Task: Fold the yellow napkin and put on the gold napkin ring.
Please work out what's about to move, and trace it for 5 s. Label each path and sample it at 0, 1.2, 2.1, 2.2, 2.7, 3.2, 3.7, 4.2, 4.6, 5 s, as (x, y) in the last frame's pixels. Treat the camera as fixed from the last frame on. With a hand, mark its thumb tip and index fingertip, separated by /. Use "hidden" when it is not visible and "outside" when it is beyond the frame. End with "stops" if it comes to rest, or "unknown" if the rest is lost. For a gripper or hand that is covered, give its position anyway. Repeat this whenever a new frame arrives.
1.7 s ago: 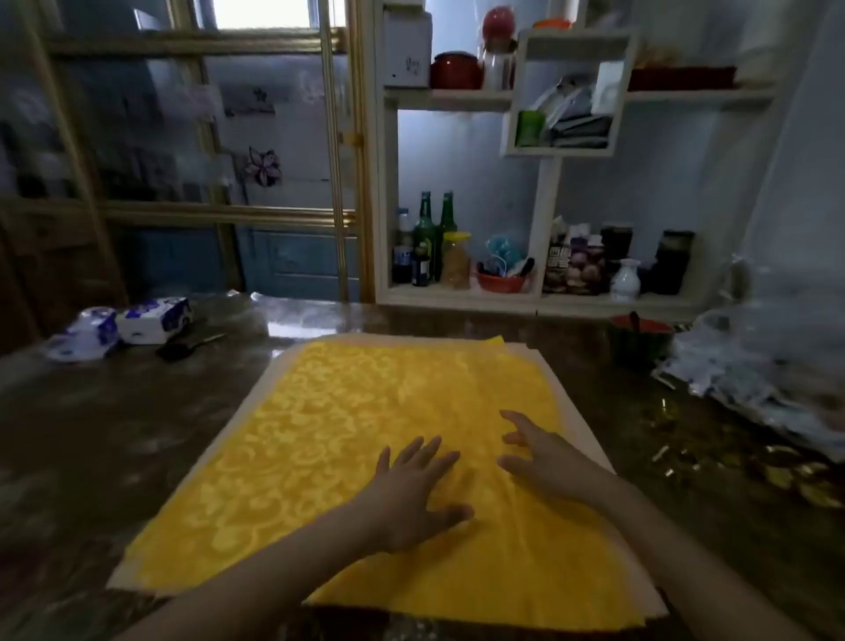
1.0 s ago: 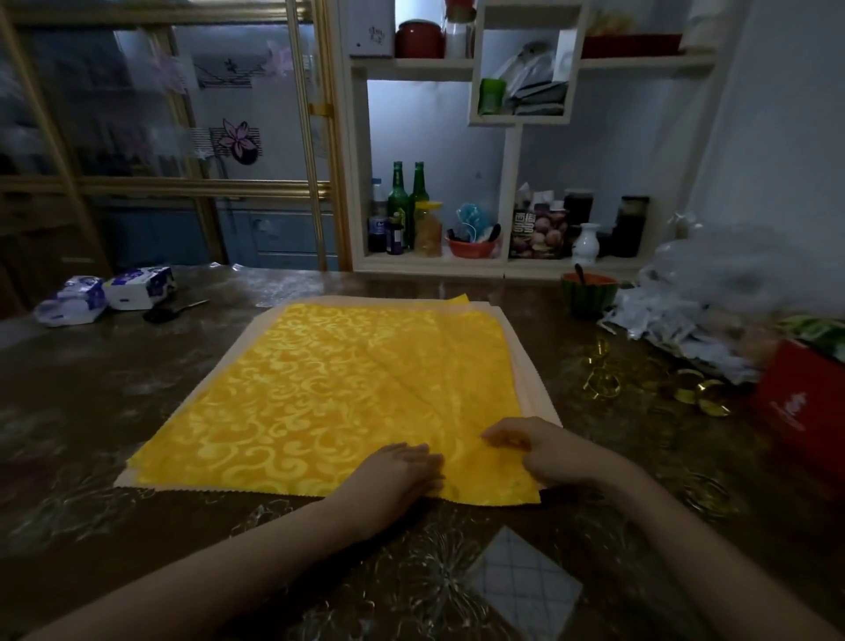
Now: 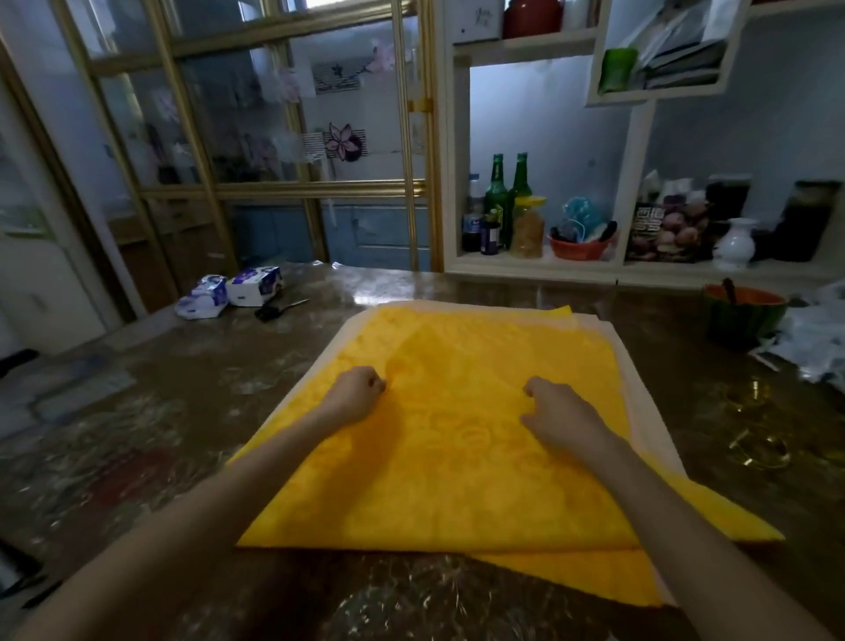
yellow patterned napkin: (456, 469) (448, 469) (471, 472) (473, 476) (435, 455) (434, 467) (409, 460) (403, 450) (450, 458) (450, 451)
left hand: (382, 377)/(376, 388) (402, 389)/(386, 384) (439, 354)/(439, 360) (438, 351)/(440, 350) (397, 500)/(411, 478) (382, 504)/(408, 450) (257, 491)/(290, 431) (359, 365)/(362, 356) (434, 387)/(417, 365) (427, 362)/(428, 366)
right hand: (522, 410)/(527, 391) (504, 402)/(517, 377) (541, 409)/(564, 418) (544, 402)/(557, 410) (430, 475)/(436, 466) (504, 484)/(517, 438) (462, 440)/(465, 402) (483, 386)/(493, 367) (482, 390)/(502, 381) (493, 378)/(501, 384)

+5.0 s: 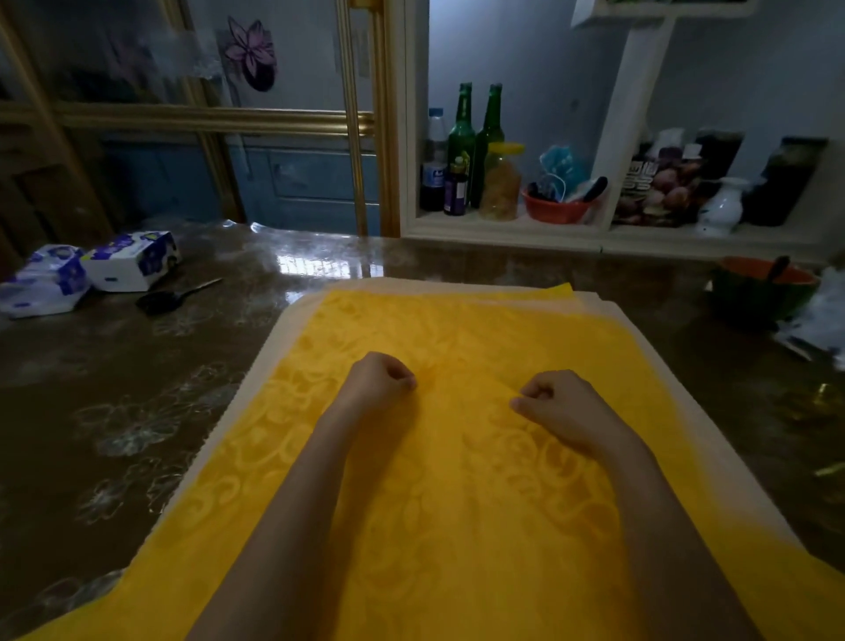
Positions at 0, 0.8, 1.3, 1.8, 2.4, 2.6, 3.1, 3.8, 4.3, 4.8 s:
yellow patterned napkin: (462, 515) (458, 560) (458, 551) (460, 561) (458, 559) (460, 563) (460, 573) (433, 556) (444, 559) (452, 573)
left hand: (412, 379)/(413, 382) (435, 399)/(439, 391) (426, 396)/(441, 389) (449, 414)/(446, 399) (436, 408)/(441, 395) (449, 414)/(443, 410) (429, 416)/(439, 403) (431, 445)/(430, 413) (401, 431)/(427, 415) (430, 455)/(424, 453)
right hand: (509, 399)/(518, 406) (502, 389)/(489, 399) (478, 396)/(470, 385) (469, 400)/(469, 406) (470, 407)/(463, 395) (472, 414)/(467, 417) (483, 423)/(472, 407) (445, 449)/(454, 407) (498, 435)/(493, 421) (513, 445)/(500, 436)

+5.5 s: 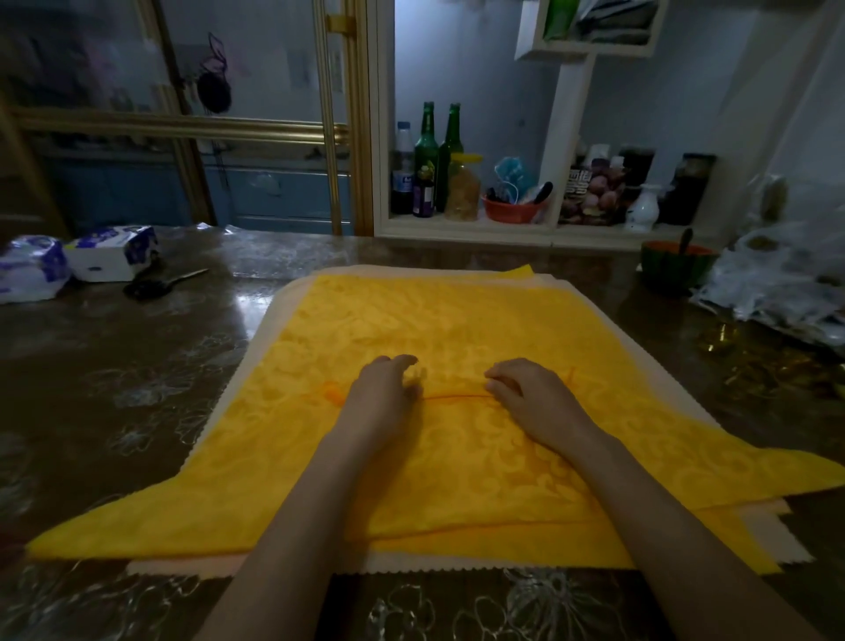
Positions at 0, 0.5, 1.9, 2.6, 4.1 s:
yellow patterned napkin: (456, 465) (461, 470) (481, 474) (479, 470) (480, 450)
left hand: (414, 383)/(415, 358) (442, 393)/(420, 391) (440, 412)/(427, 410) (434, 427)/(427, 395) (406, 415)/(415, 397)
right hand: (486, 380)/(482, 370) (496, 390)/(496, 392) (523, 415)/(532, 427) (527, 417)/(519, 387) (550, 418)/(542, 415)

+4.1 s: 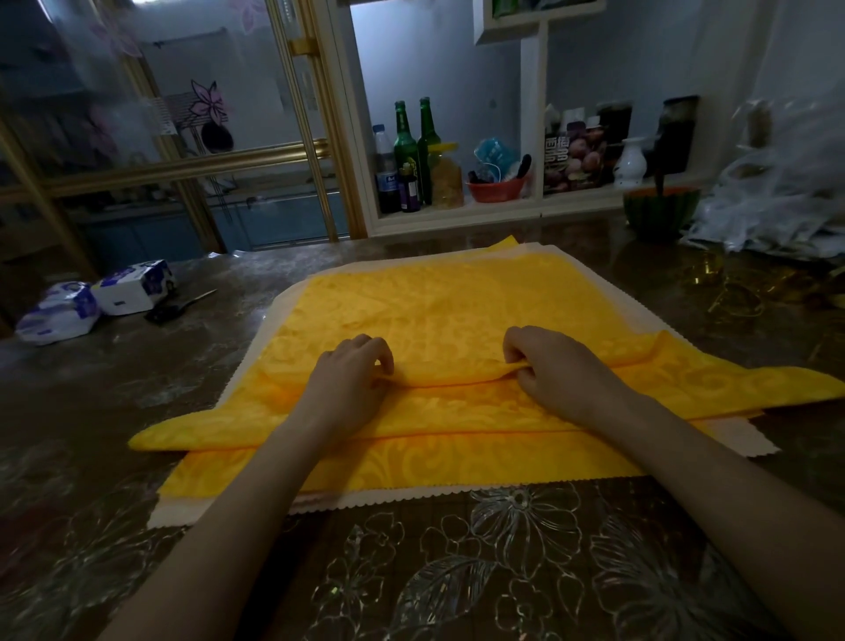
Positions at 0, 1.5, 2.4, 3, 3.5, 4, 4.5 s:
yellow patterned napkin: (456, 400) (462, 400) (474, 396) (499, 394) (518, 397) (503, 413) (459, 417)
left hand: (384, 378)/(391, 362) (402, 382)/(413, 352) (456, 390)/(478, 352) (484, 382)/(481, 361) (497, 386)/(516, 388) (541, 358)/(497, 410) (512, 407)/(501, 407)
right hand: (518, 362)/(508, 359) (509, 381)/(493, 351) (482, 359)/(487, 345) (630, 375)/(642, 344) (599, 392)/(595, 368) (513, 419)/(535, 434) (505, 409)/(487, 391)

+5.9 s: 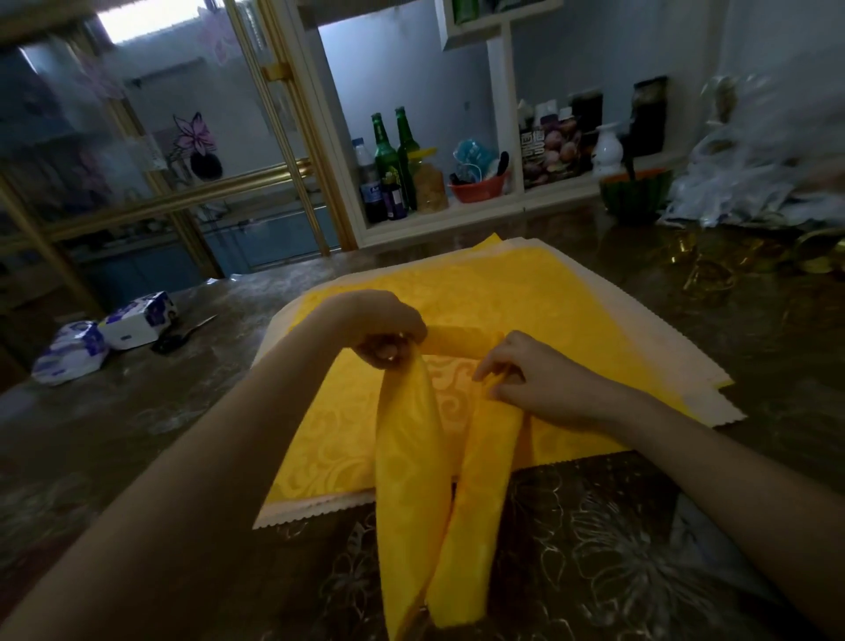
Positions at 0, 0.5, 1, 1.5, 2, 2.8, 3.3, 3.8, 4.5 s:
yellow patterned napkin: (442, 390) (482, 384) (499, 432) (508, 385) (511, 376) (471, 382) (469, 376) (471, 364) (482, 377)
gold napkin ring: hidden hidden hidden hidden hidden (588, 315) (540, 356) (553, 320) (523, 350)
left hand: (414, 340)/(411, 343) (427, 339)/(430, 343) (486, 436)/(429, 408) (528, 357)/(472, 337) (523, 355)/(507, 338) (552, 397)/(551, 336) (519, 367)/(517, 353) (510, 348)/(516, 345) (531, 367)/(500, 325)
right hand: (486, 381)/(467, 374) (490, 390)/(480, 382) (490, 406)/(478, 388) (513, 365)/(500, 350) (692, 284)/(706, 254) (598, 296)/(579, 284) (537, 341)/(520, 319) (556, 300)/(549, 275) (530, 346)/(518, 320)

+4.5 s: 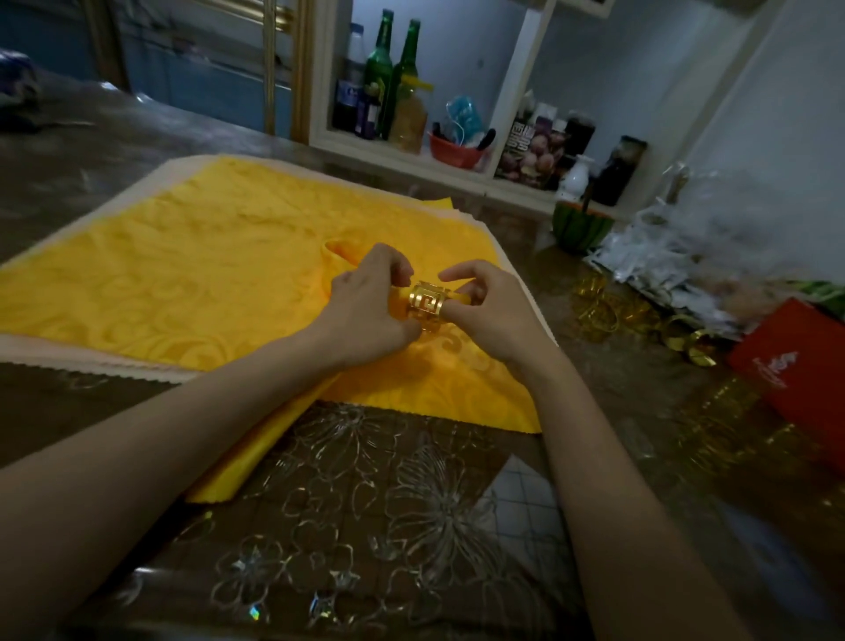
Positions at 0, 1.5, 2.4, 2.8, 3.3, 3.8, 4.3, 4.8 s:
yellow patterned napkin: (376, 311) (367, 317) (365, 322) (379, 317) (424, 332) (414, 311) (448, 283) (443, 283)
gold napkin ring: (426, 303) (401, 297) (402, 300) (412, 293) (424, 296) (407, 276) (451, 248) (440, 250)
left hand: (426, 319)/(416, 269) (416, 277)/(386, 284) (375, 295)/(383, 291) (395, 287)/(420, 239) (433, 319)/(444, 267) (411, 288)/(428, 227) (436, 234)/(426, 263) (412, 216)/(406, 240)
right hand: (435, 300)/(435, 272) (400, 309)/(400, 335) (408, 311)/(397, 310) (416, 297)/(407, 303) (424, 299)/(415, 302) (440, 265)/(438, 284) (466, 247)/(464, 248) (475, 267)/(482, 232)

